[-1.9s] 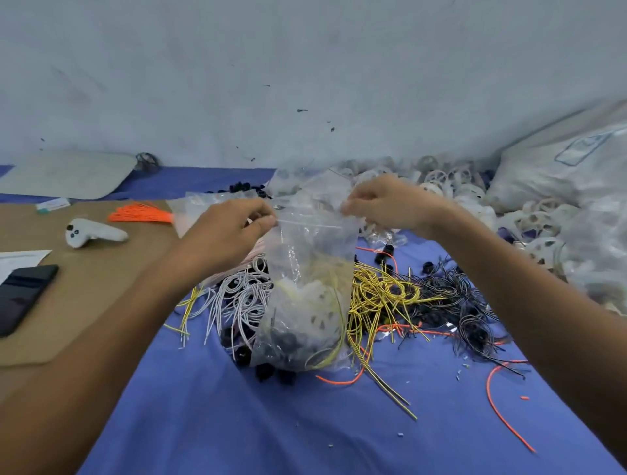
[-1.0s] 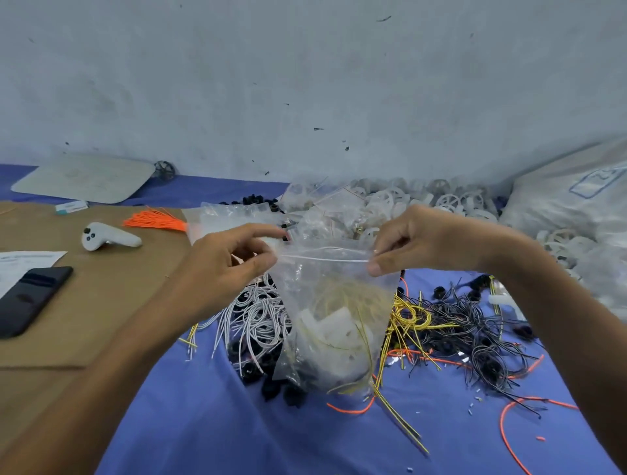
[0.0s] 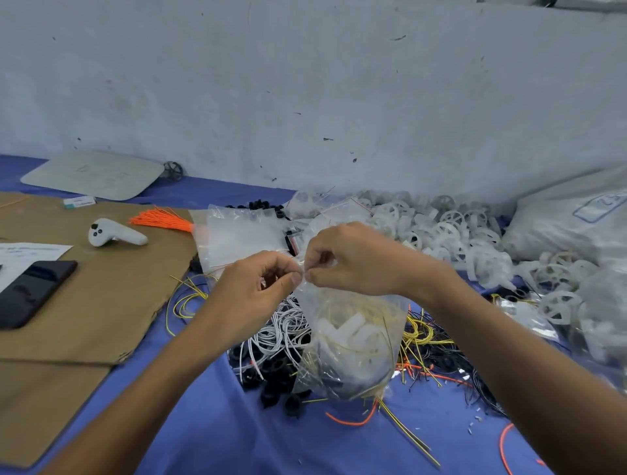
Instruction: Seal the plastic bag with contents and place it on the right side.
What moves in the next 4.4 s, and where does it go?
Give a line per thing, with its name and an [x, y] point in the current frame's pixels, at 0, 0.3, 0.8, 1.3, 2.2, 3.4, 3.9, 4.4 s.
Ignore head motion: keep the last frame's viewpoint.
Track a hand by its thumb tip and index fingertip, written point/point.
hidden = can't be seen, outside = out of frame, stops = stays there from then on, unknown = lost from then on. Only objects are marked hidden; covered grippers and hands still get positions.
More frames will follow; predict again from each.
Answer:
filled clear zip bag: [351, 335] [349, 334] [352, 336] [349, 329] [352, 334] hidden hidden outside
left hand: [298, 277]/[302, 278] [303, 276]/[302, 275] [324, 278]/[321, 275] [311, 280]/[310, 278] [369, 274]/[362, 278] unknown
right hand: [307, 273]/[308, 274] [321, 271]/[323, 272] [328, 275]/[335, 273] [398, 269]/[398, 272] [393, 278]/[399, 283] unknown

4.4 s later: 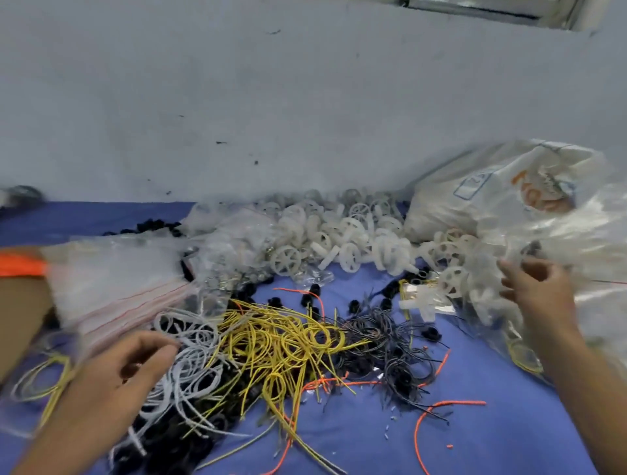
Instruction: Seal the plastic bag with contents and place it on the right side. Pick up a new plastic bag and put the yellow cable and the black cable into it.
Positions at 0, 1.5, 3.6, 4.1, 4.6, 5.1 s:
clear zip bag with red strip: hidden [117, 268] [236, 316] [239, 328] [247, 328] [253, 351]
coiled yellow cable: hidden hidden hidden [322, 332] [383, 256] [320, 307]

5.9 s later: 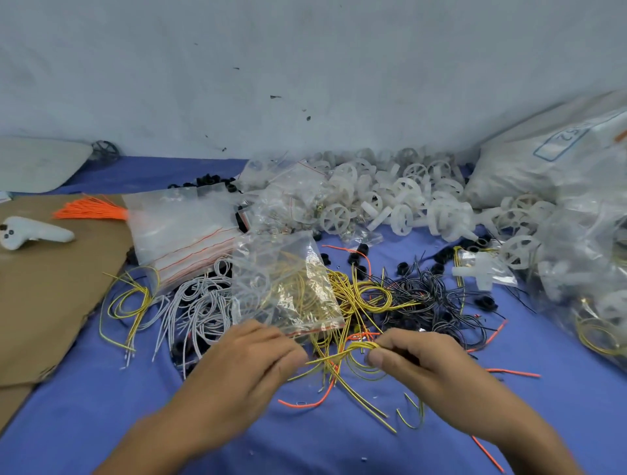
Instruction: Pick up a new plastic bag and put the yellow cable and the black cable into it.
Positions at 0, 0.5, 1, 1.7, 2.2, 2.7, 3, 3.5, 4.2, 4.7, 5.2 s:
clear zip bag with red strip: [286, 286] [287, 283] [274, 278] [286, 274] [293, 304] [262, 229] [291, 255] [307, 276] [279, 278] [266, 279] [271, 282]
coiled yellow cable: [361, 353] [324, 350] [305, 305] [306, 315] [306, 323] [264, 264] [294, 266] [290, 271] [268, 266] [247, 267] [250, 271]
thin black cable: hidden hidden hidden hidden [401, 280] [434, 244] [470, 231] [348, 351] [303, 334] hidden hidden
left hand: [303, 350]/[298, 363] [290, 326]/[294, 318] [299, 320]/[311, 310] [282, 293]/[298, 278] [294, 309]/[291, 310] [245, 200]/[238, 196] [278, 243]/[278, 226] [318, 331]/[336, 299] [298, 312]/[317, 282] [280, 313]/[297, 288] [285, 313]/[294, 278]
right hand: [373, 355]/[391, 368] [324, 342]/[329, 360] [296, 296]/[292, 286] [319, 319]/[324, 314] [399, 275]/[390, 272] [444, 246]/[440, 244] [470, 226]/[457, 219] [329, 321]/[318, 316] [290, 299]/[277, 286] unknown

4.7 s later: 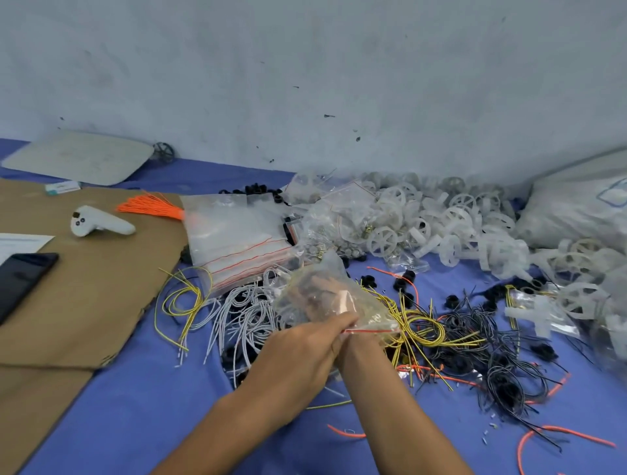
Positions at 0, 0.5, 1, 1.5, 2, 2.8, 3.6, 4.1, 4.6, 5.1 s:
clear zip bag with red strip: [333, 299] [336, 301] [347, 334] [351, 336] [354, 322] [357, 320] [343, 320] [340, 316] [334, 318] [333, 321]
coiled yellow cable: [313, 284] [317, 288] [332, 301] [337, 305] [343, 303] [347, 300] [331, 300] [327, 291] [319, 288] [318, 287]
coiled white cable: hidden [246, 301] [251, 293] [292, 292] [431, 367] [395, 416] [340, 349] [314, 317] [313, 314] [308, 312]
left hand: [345, 335]/[361, 311] [352, 336]/[359, 300] [247, 296]/[242, 289] [269, 264]/[286, 272] [420, 375]/[422, 352] [350, 416]/[390, 357] [344, 418]/[367, 348] [325, 406]/[348, 351] [327, 402]/[350, 379] [324, 392]/[346, 367]

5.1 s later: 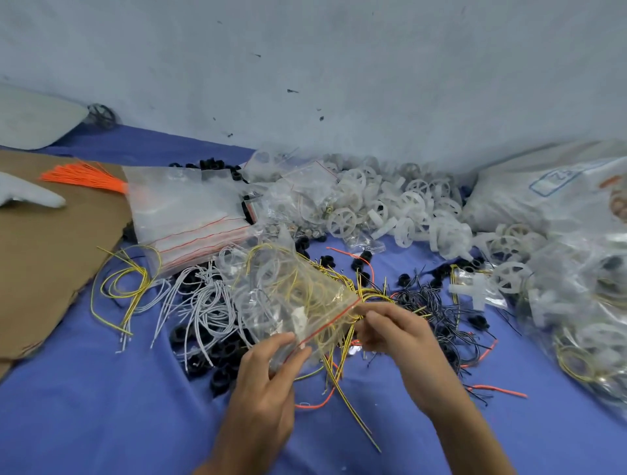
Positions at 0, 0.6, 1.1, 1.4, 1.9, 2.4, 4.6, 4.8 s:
clear zip bag with red strip: [292, 299] [290, 301] [289, 301] [290, 299] [294, 300] [294, 294] [287, 286] [290, 291]
coiled yellow cable: [277, 264] [278, 266] [279, 269] [281, 269] [281, 265] [278, 261] hidden [290, 276]
small black plastic cap: [404, 280] [391, 249] hidden hidden hidden hidden hidden hidden
white plastic spoked wheel: hidden hidden hidden hidden hidden [412, 205] [271, 264] [270, 266]
white plastic spoked wheel: [400, 231] [400, 231] [400, 231] [400, 231] [399, 228] [402, 268] stops
left hand: [282, 368]/[304, 342] [280, 371]/[301, 336] [283, 376]/[299, 332] [284, 374]/[299, 333] [302, 356]/[313, 345] [298, 334]/[306, 341] [280, 370]/[296, 330] [288, 371]/[304, 333]
right hand: [370, 318]/[354, 310] [393, 251]/[392, 251] [327, 350]/[310, 332] [339, 348]/[324, 347] [393, 241]/[392, 225] [405, 231]/[409, 223] [298, 311]/[290, 295] [354, 343]/[338, 337]

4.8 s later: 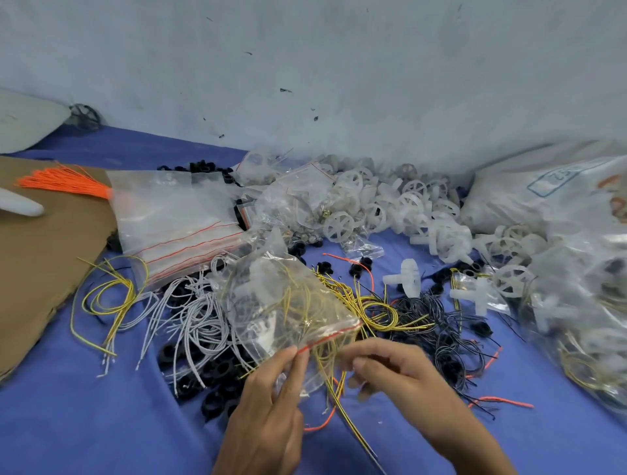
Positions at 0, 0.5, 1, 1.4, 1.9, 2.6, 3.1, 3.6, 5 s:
clear zip bag with red strip: [287, 306] [290, 307] [288, 307] [287, 305] [281, 303] [293, 300] [302, 284] [288, 268] [294, 284]
coiled yellow cable: [286, 289] [290, 290] [289, 291] [287, 292] hidden hidden [318, 339] [299, 313] [304, 315]
white plastic spoked wheel: [265, 279] [266, 280] [265, 283] [264, 284] [257, 273] [270, 275] [292, 301] [283, 282] [281, 287]
white plastic spoked wheel: [407, 278] [406, 274] [391, 393] [316, 348] [277, 285] [283, 295] [307, 352] [291, 303] [294, 314]
left hand: [286, 393]/[302, 351] [286, 394]/[309, 352] [288, 392]/[305, 346] [285, 398]/[302, 348] [284, 389]/[298, 347] [247, 364]/[262, 353] [231, 148]/[236, 152] [237, 222]/[248, 220] [265, 222]/[278, 225]
right hand: [356, 360]/[339, 355] [414, 282]/[408, 281] [431, 425]/[407, 420] [328, 377]/[307, 377] [299, 355]/[297, 349] [369, 301]/[335, 278] [379, 196]/[367, 201] [348, 191]/[324, 186] [292, 199]/[315, 195]

